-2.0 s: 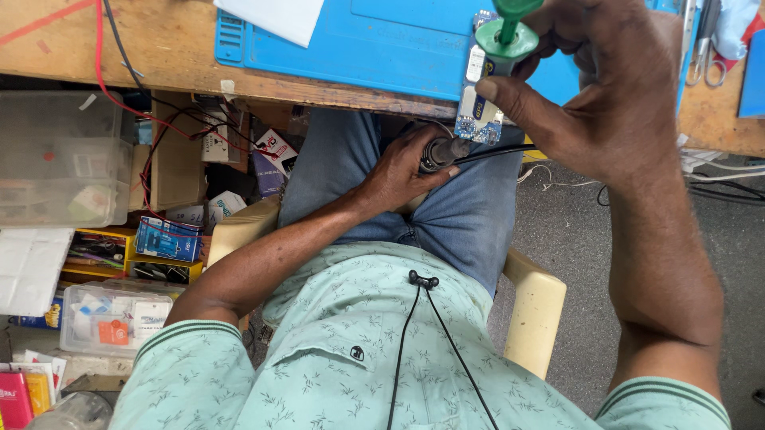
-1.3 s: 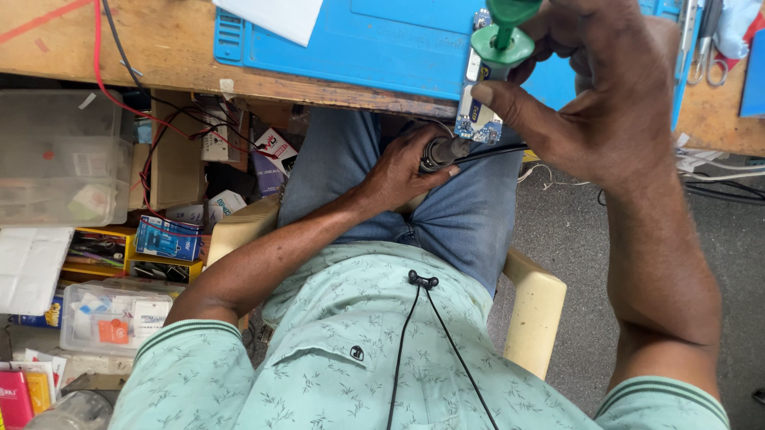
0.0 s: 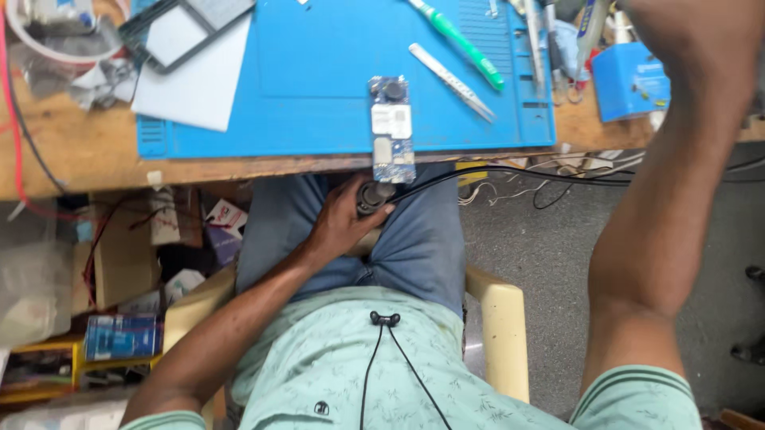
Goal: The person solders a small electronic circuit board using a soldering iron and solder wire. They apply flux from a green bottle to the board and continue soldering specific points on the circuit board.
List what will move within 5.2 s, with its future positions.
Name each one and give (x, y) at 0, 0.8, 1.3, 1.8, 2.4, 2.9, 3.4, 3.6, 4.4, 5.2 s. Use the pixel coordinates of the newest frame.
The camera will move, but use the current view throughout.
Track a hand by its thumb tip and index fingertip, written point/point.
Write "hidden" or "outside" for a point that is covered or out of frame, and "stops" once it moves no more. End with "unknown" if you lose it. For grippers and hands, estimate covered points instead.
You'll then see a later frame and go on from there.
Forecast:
metal tweezers: (452, 82) (450, 71) (561, 129) (493, 180) (487, 179) (487, 177) stops
right hand: (634, 6)/outside (480, 99)/(477, 71) (521, 134)/(547, 118) (466, 187)/(487, 174) (457, 181)/(477, 178) stops

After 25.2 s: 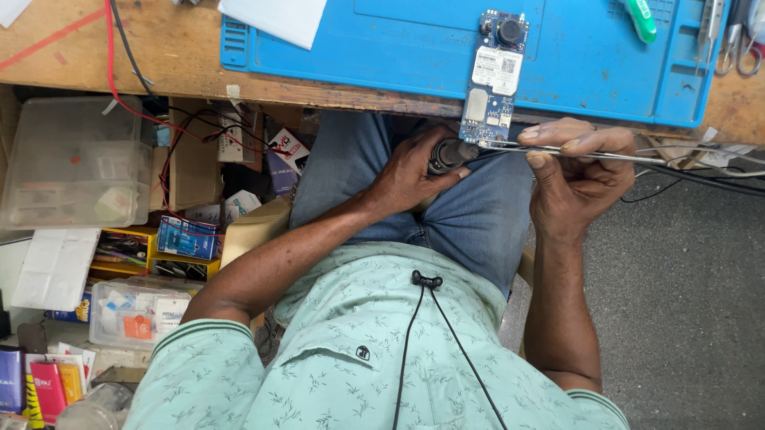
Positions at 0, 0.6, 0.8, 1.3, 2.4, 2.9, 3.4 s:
metal tweezers: (573, 152) (584, 148) (583, 147) outside hidden hidden hidden
hot air soldering gun: (447, 155) (447, 156) (445, 155) (456, 207) outside outside outside
left hand: (465, 176)/(460, 139) (465, 175)/(460, 139) (465, 175)/(459, 140) (463, 224)/(460, 197) (633, 287)/(735, 128) (323, 161)/(367, 137) (223, 69)/(257, 19)
right hand: (532, 147)/(572, 144) (545, 148)/(584, 143) (557, 144)/(596, 141) (743, 100)/outside outside unknown

